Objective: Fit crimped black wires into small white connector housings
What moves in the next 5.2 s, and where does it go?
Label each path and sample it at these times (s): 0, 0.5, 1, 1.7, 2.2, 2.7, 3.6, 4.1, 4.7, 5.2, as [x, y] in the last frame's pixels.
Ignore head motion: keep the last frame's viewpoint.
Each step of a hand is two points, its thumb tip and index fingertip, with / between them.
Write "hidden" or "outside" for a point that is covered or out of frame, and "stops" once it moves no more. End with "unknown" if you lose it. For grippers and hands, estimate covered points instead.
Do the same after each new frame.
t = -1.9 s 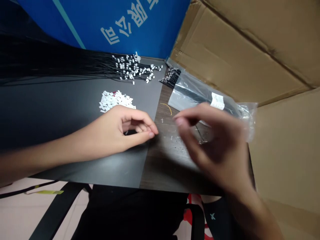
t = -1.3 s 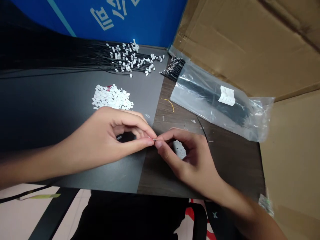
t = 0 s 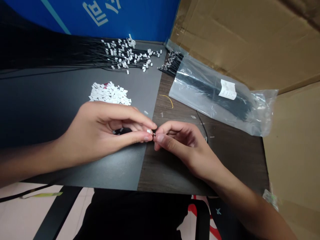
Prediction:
small white connector housing: [150, 131] [151, 129] [149, 129] [147, 132] [148, 135] [146, 143] [146, 143] [145, 144] [145, 150] [150, 141]
left hand: [155, 135]/[153, 136] [151, 134]/[154, 130] [149, 133]/[152, 132] [154, 135]/[157, 135] [158, 142]/[156, 138] [153, 151]/[151, 145] [150, 147]/[148, 144] [151, 145]/[148, 147] [150, 147]/[146, 154] [150, 145]/[155, 145]
right hand: [136, 149]/[155, 148] [140, 141]/[156, 143] [141, 143]/[154, 145] [139, 146]/[153, 146] [137, 148]/[153, 149] [131, 158]/[151, 158] [133, 156]/[149, 158] [136, 156]/[149, 159] [138, 161]/[151, 163] [140, 152]/[152, 153]

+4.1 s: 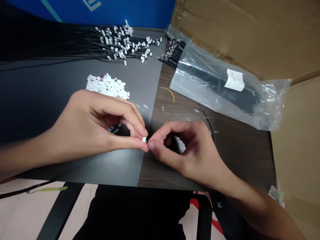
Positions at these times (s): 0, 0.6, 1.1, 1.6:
black crimped wire: [209, 121] [208, 122] [205, 118] [206, 113]
small white connector housing: [144, 139] [144, 146] [149, 136] [148, 132]
left hand: [151, 140]/[146, 142] [150, 142]/[145, 150] [149, 140]/[154, 140] [150, 135]/[150, 136]
right hand: [133, 153]/[148, 155] [137, 157]/[151, 159] [138, 148]/[151, 148] [137, 142]/[149, 145]

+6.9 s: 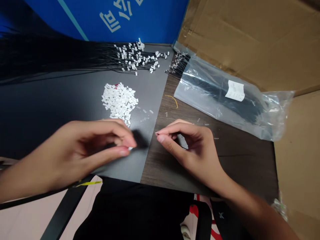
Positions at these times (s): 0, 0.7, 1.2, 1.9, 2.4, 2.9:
black crimped wire: [158, 134] [159, 138] [159, 137] [159, 139] [159, 140] [159, 143]
small white connector housing: hidden [155, 132] [154, 135] [156, 137] [156, 139] [157, 142]
right hand: [152, 140]/[155, 143] [143, 147]/[159, 150] [144, 145]/[160, 147] [143, 152]/[158, 151] [145, 153]/[159, 154] [147, 157]/[164, 157]

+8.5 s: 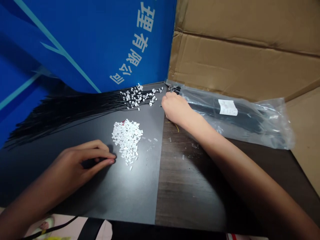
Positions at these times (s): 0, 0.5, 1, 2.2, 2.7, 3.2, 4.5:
black crimped wire: [162, 107] hidden hidden [163, 168] [166, 173] [165, 166] [165, 168]

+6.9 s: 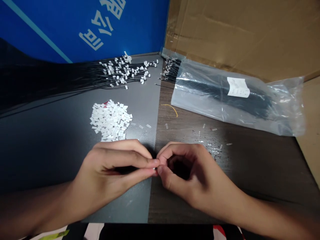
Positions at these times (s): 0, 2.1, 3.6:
small white connector housing: [154, 169] [81, 21] hidden
black crimped wire: [162, 86] [156, 89] [211, 125]
left hand: [159, 167]/[162, 175] outside/[80, 24] [168, 157]/[156, 162]
right hand: [155, 176]/[159, 177] [160, 86]/[156, 89] [189, 131]/[176, 127]

